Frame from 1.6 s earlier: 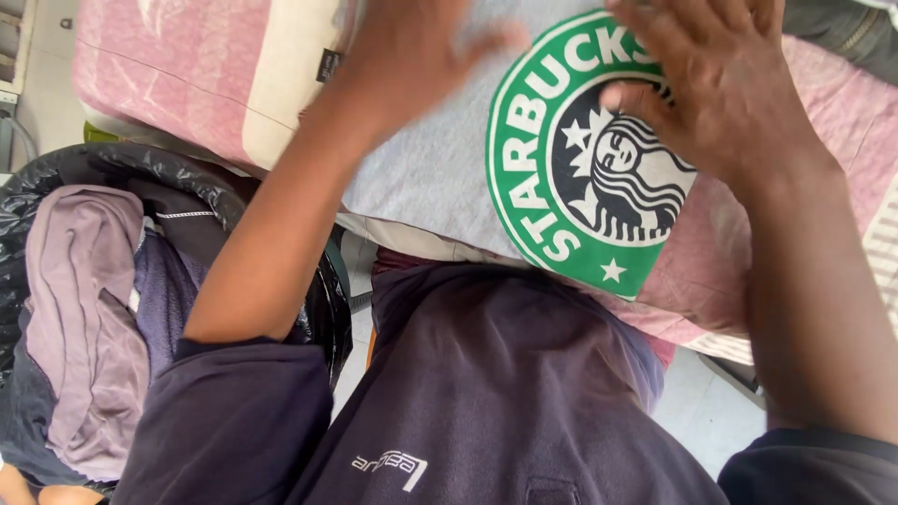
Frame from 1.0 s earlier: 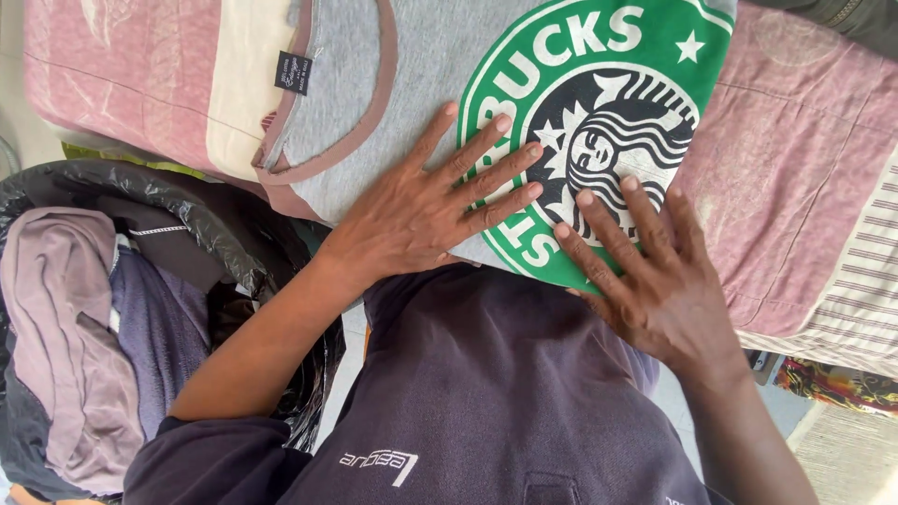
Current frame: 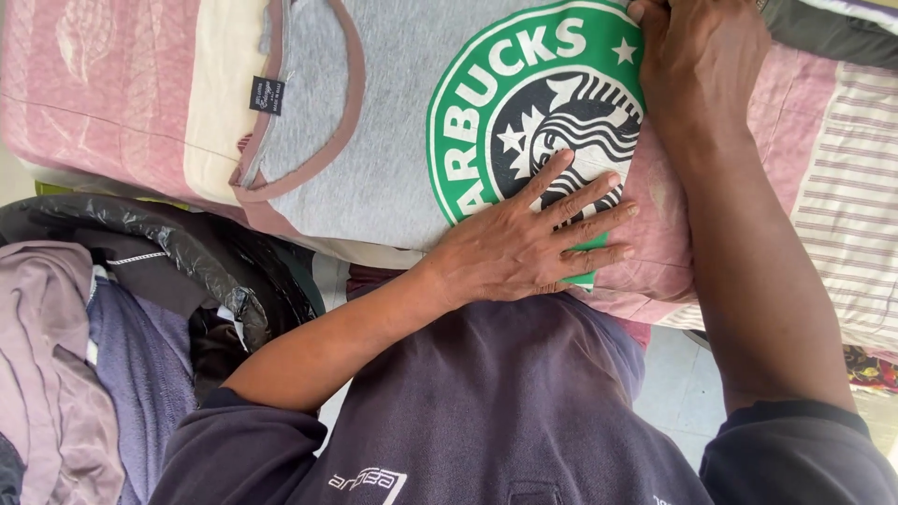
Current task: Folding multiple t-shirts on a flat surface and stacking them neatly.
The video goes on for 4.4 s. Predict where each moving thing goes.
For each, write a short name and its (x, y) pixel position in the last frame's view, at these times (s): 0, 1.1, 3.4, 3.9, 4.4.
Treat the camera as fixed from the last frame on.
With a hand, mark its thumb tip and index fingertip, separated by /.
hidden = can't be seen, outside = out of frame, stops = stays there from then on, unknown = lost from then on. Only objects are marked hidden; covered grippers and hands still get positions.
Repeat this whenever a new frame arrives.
gray Starbucks logo t-shirt: (446, 112) (446, 112) (387, 65) (384, 78) (384, 78)
left hand: (579, 258)/(632, 242) (363, 230)/(413, 155) outside (309, 40)/outside (433, 215)/(439, 109)
right hand: (659, 4)/(671, 26) (478, 274)/(462, 181) outside (400, 17)/outside (472, 192)/(494, 112)

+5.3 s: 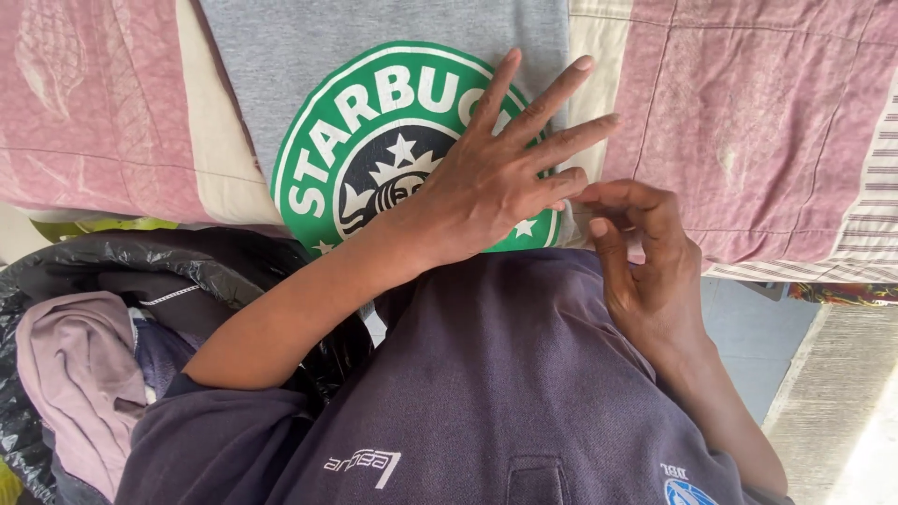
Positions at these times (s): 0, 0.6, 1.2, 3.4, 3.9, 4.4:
gray Starbucks logo t-shirt: (407, 63) (407, 63) (407, 63) outside outside outside
left hand: (576, 187)/(566, 183) (561, 204)/(584, 139) (570, 196)/(583, 145) unknown
right hand: (594, 221)/(606, 191) (582, 238)/(608, 188) (582, 203)/(589, 172) outside unknown

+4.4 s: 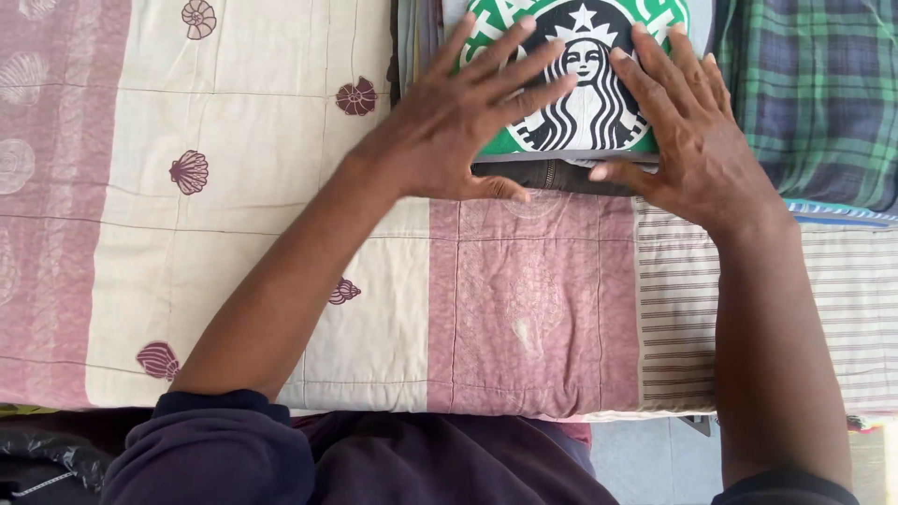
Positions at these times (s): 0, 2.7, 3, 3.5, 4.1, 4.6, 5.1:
mauve and charcoal t-shirt: hidden (326, 266) (316, 250) (250, 252) (305, 191) (237, 259) (270, 224)
left hand: (534, 168)/(560, 62) (305, 361)/(249, 268) (179, 306)/(196, 301) (138, 325)/(118, 239) (409, 290)/(357, 217) (158, 273)/(187, 261) (331, 265)/(240, 207)

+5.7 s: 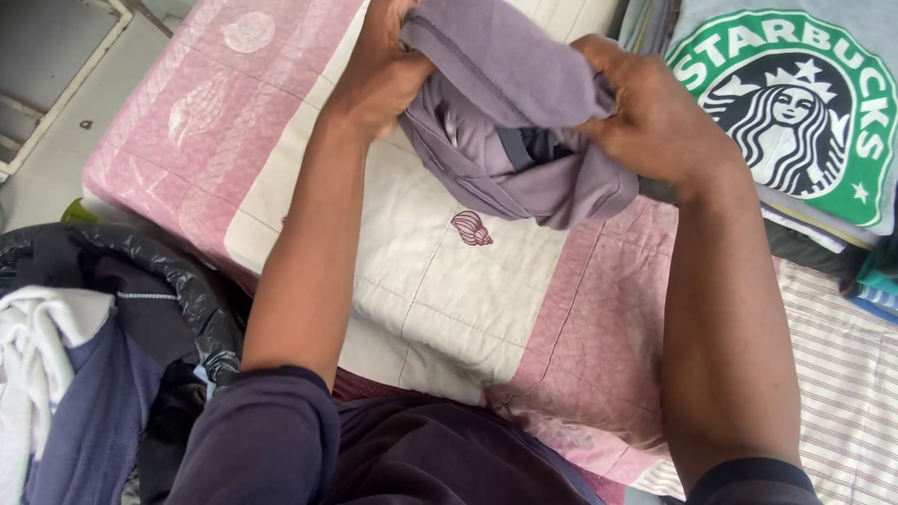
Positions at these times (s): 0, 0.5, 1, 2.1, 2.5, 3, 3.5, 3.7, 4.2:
mauve and charcoal t-shirt: (512, 119) (538, 94) (528, 100) (539, 127) (522, 162) (515, 145) (564, 108) (555, 117) (548, 103)
left hand: (455, 54)/outside (457, 37)/(493, 30) (452, 23)/(465, 46) (454, 68)/(470, 49) (452, 46)/(437, 82) unknown
right hand: (552, 114)/(546, 83) (628, 66)/(618, 67) (548, 82)/(549, 54) (727, 164)/(730, 73) (548, 144)/(533, 68) (559, 92)/(581, 48) unknown

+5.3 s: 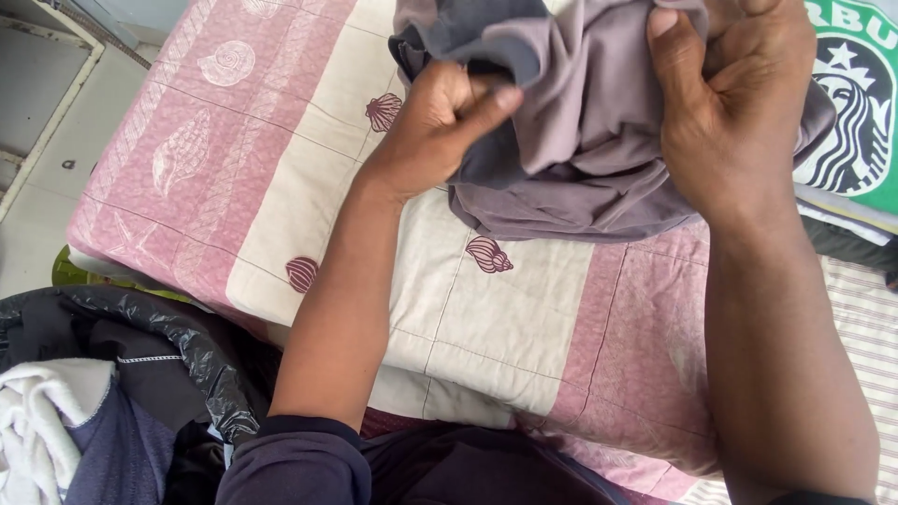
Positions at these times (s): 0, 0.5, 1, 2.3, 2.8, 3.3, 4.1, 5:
mauve and charcoal t-shirt: (589, 126) (581, 137) (568, 138) (584, 134) (576, 135) (565, 138) (560, 140) (572, 147)
left hand: (511, 102)/(474, 97) (492, 94)/(456, 33) (495, 112)/(448, 17) (488, 71)/outside (455, 44)/outside (501, 84)/(470, 27) (393, 31)/(422, 10) (353, 167)/(361, 149)
right hand: outside/(695, 21) (532, 136)/(571, 37) (616, 20)/(616, 32) (510, 153)/(496, 116) (523, 145)/(547, 71) (684, 43)/outside (468, 171)/(512, 115) outside

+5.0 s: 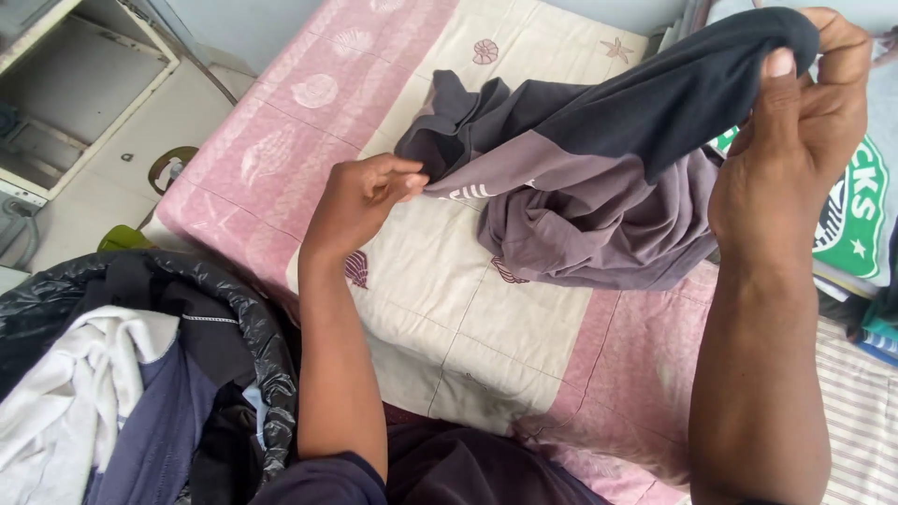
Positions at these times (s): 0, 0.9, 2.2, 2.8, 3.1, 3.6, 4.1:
mauve and charcoal t-shirt: (589, 175) (503, 239) (501, 241) (512, 256) (506, 237) (500, 237) (510, 234)
left hand: (420, 176)/(423, 166) (352, 173)/(371, 145) (456, 149)/(450, 146) (478, 183)/(471, 190) (415, 115)/(416, 114) (449, 151)/(442, 128) (442, 153)/(436, 120)
right hand: (771, 52)/(777, 42) (513, 278)/(528, 249) (525, 218)/(527, 181) (502, 190)/(504, 187) (533, 186)/(501, 172) (495, 183)/(479, 150) (502, 177)/(498, 169)

